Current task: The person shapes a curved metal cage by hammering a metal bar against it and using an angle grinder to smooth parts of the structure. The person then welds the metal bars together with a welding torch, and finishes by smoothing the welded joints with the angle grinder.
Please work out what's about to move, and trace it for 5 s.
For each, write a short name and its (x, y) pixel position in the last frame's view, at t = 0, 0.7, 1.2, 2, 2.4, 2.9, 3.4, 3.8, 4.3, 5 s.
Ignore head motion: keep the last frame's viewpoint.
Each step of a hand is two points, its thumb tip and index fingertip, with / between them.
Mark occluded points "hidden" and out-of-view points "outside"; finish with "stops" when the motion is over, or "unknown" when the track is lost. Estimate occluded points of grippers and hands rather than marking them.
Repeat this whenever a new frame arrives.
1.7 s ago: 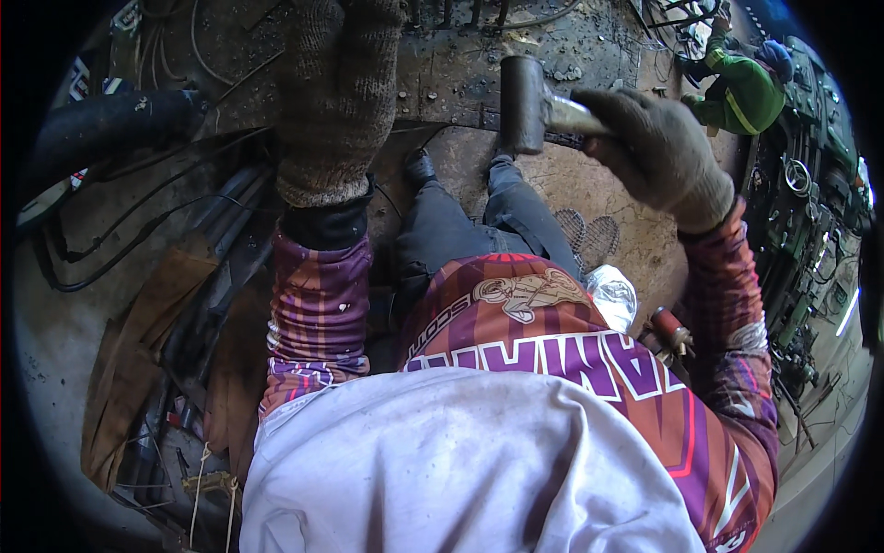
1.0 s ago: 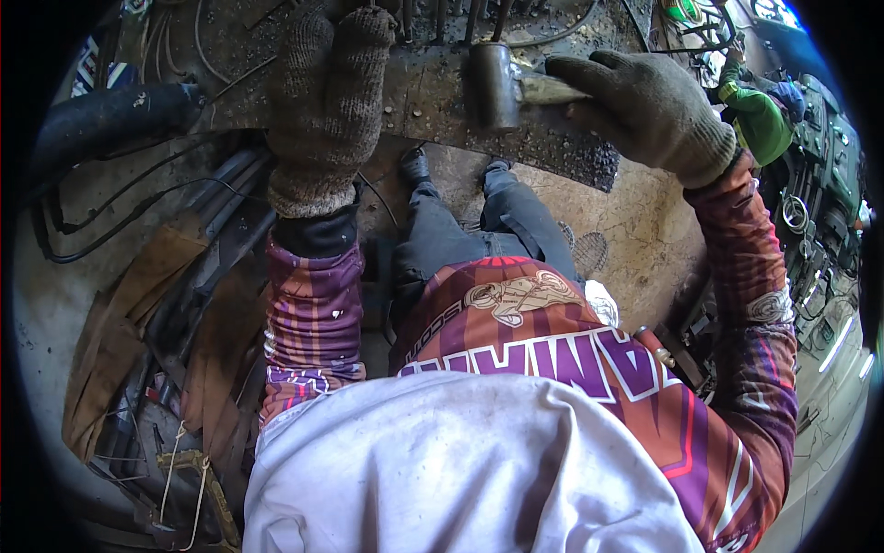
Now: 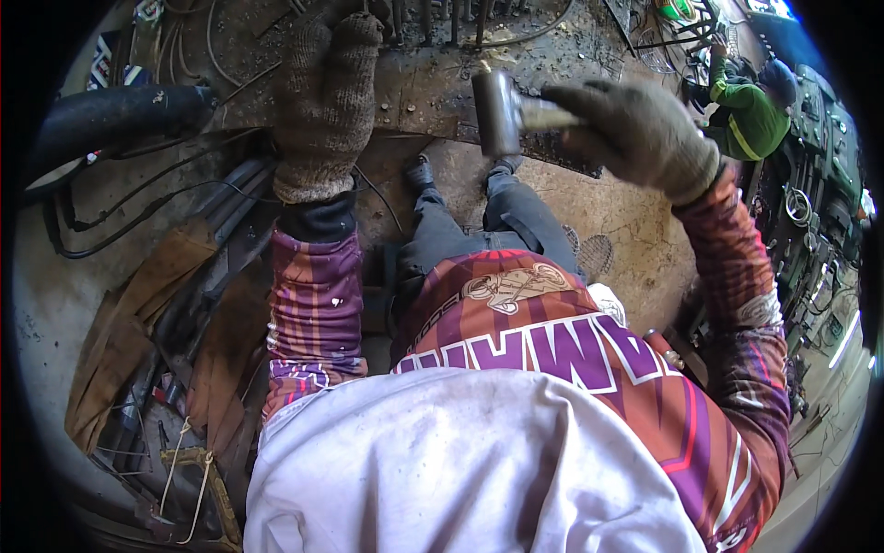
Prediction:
metal-handled hammer: (530, 113) (521, 90) (512, 125) (638, 167) (615, 189) (608, 189) (666, 153) (316, 50) (270, 8) (247, 11)
left hand: (353, 48)/(344, 11) (367, 31)/outside (361, 43)/(342, 5) (481, 28)/outside (488, 23)/outside (496, 210)/(496, 179) (570, 252)/(586, 192) (363, 156)/(353, 143) (294, 87)/(265, 95) (271, 69)/(243, 72)
right hand: (563, 131)/(551, 88) (560, 109)/(545, 67) (559, 141)/(539, 98) (641, 199)/(635, 179) (619, 221)/(614, 201) (593, 226)/(598, 203) (669, 198)/(650, 117) (589, 197)/(584, 160) (580, 204)/(582, 179) (567, 216)/(574, 200)

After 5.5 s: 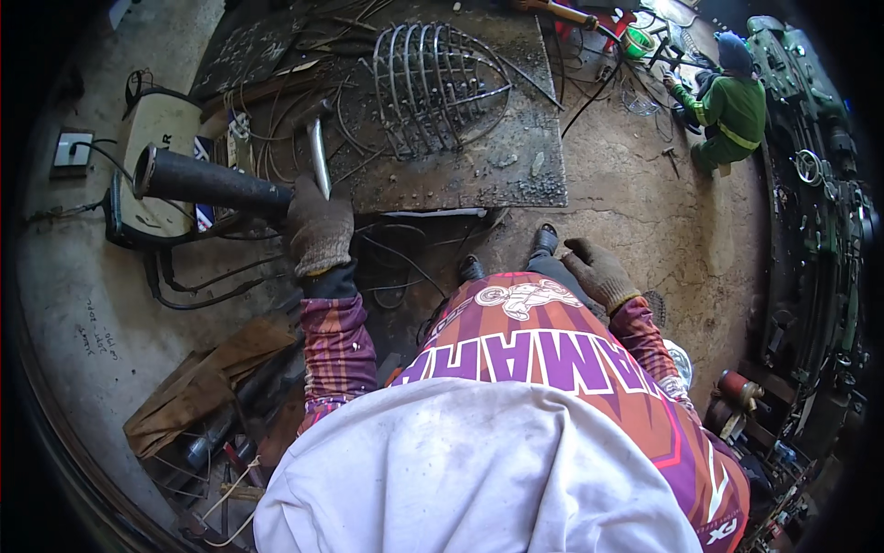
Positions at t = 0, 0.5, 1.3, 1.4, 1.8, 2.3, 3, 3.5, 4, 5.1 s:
metal-handled hammer: (318, 149) (318, 161) (320, 138) (298, 152) (316, 166) stops
short thin metal rod: (358, 167) (358, 167) hidden hidden hidden hidden (587, 132) (523, 125) (521, 140) (526, 110)
welding electrode holder with electrode: hidden hidden hidden hidden hidden hidden hidden outside outside (668, 0)
left hand: (336, 186)/(315, 181) (340, 205)/(315, 187) (359, 162)/(355, 155) (320, 182)/(315, 179) (292, 183)/(283, 186) (611, 160)/(609, 137) (573, 170)/(562, 157) (529, 151)/(514, 144) (526, 161)/(511, 152) (535, 138)/(521, 133)
right hand: (567, 257)/(572, 243) (568, 249)/(572, 237) (584, 233)/(585, 226) (589, 222)/(588, 215) (631, 164)/(628, 158) (615, 156)/(595, 148) (630, 72)/(615, 52) outside outside (669, 5)/(658, 0)

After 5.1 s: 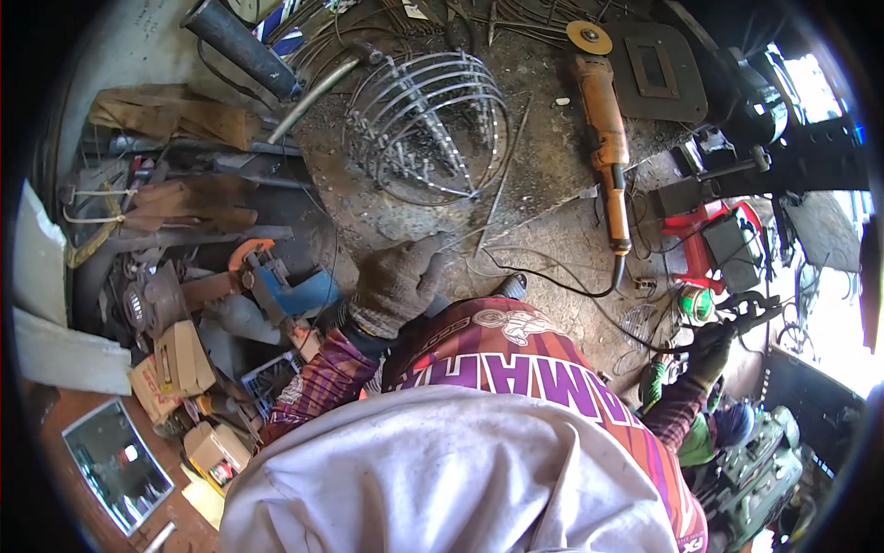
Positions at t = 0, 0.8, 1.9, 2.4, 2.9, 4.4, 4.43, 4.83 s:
short thin metal rod: (464, 234) hidden (414, 242) (418, 241) (444, 222) (452, 230) (447, 227) (361, 202)
welding electrode holder with electrode: (732, 325) (634, 406) (609, 346) (611, 346) (609, 355) (590, 417) (589, 415) (545, 405)
left hand: (441, 256)/(440, 240) (443, 286)/(452, 265) (406, 258)/(397, 241) (406, 257)/(399, 241) (422, 247)/(421, 226) (418, 267)/(428, 245) (420, 270)/(430, 249) (335, 227)/(337, 205)
right hand: (727, 328)/(727, 314) (634, 413)/(631, 392) (608, 338)/(601, 343) (609, 338)/(602, 344) (610, 346)/(600, 348) (572, 428)/(580, 400) (565, 424)/(573, 396) (515, 404)/(534, 380)

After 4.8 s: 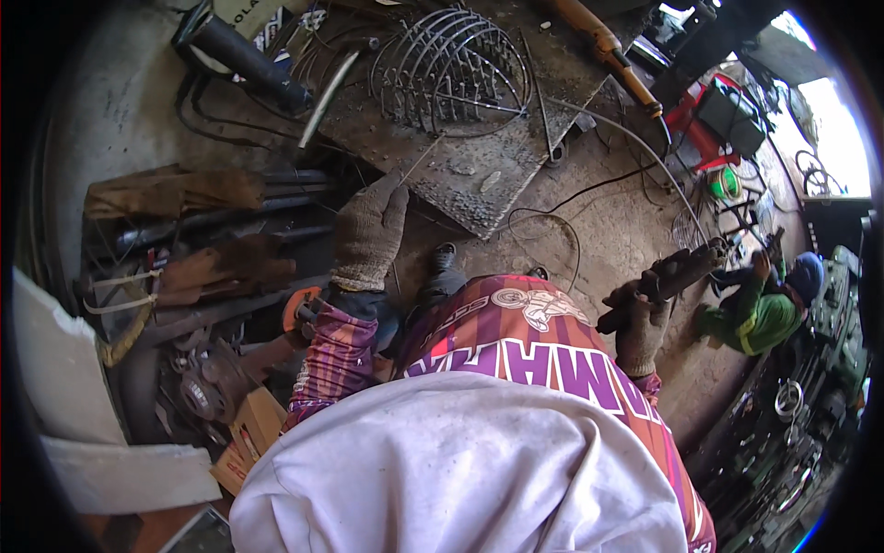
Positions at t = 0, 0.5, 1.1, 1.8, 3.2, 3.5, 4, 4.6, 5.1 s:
welding electrode holder with electrode: (668, 281) (600, 335) (567, 333) (568, 325) (565, 323) (570, 328) stops
left hand: (404, 191)/(396, 171) (389, 182)/(393, 165) stops
right hand: (645, 292)/(645, 267) (567, 338)/(584, 315) (528, 334)/(550, 319) (526, 327)/(548, 313) (519, 326)/(542, 312) (526, 331)/(545, 314) stops

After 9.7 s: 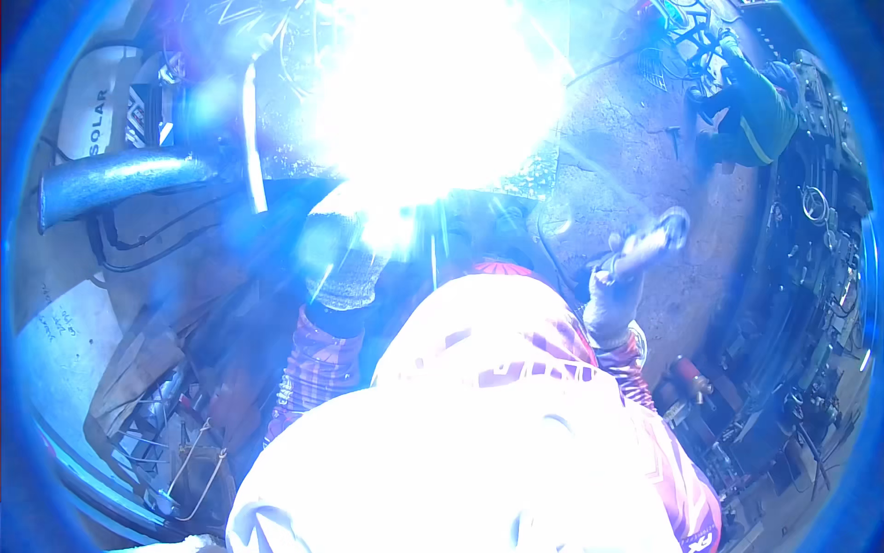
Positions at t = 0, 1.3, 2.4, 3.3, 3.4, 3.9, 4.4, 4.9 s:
short thin metal rod: hidden (402, 133) (402, 140) (399, 152) (398, 153) (396, 160) (406, 156) (409, 155)
left hand: (389, 180)/(378, 164) (387, 181)/(379, 165) (394, 178)/(385, 161) (387, 190)/(383, 196) (385, 191)/(382, 196) (389, 197)/(380, 172) (394, 197)/(387, 174) (398, 198)/(389, 172)

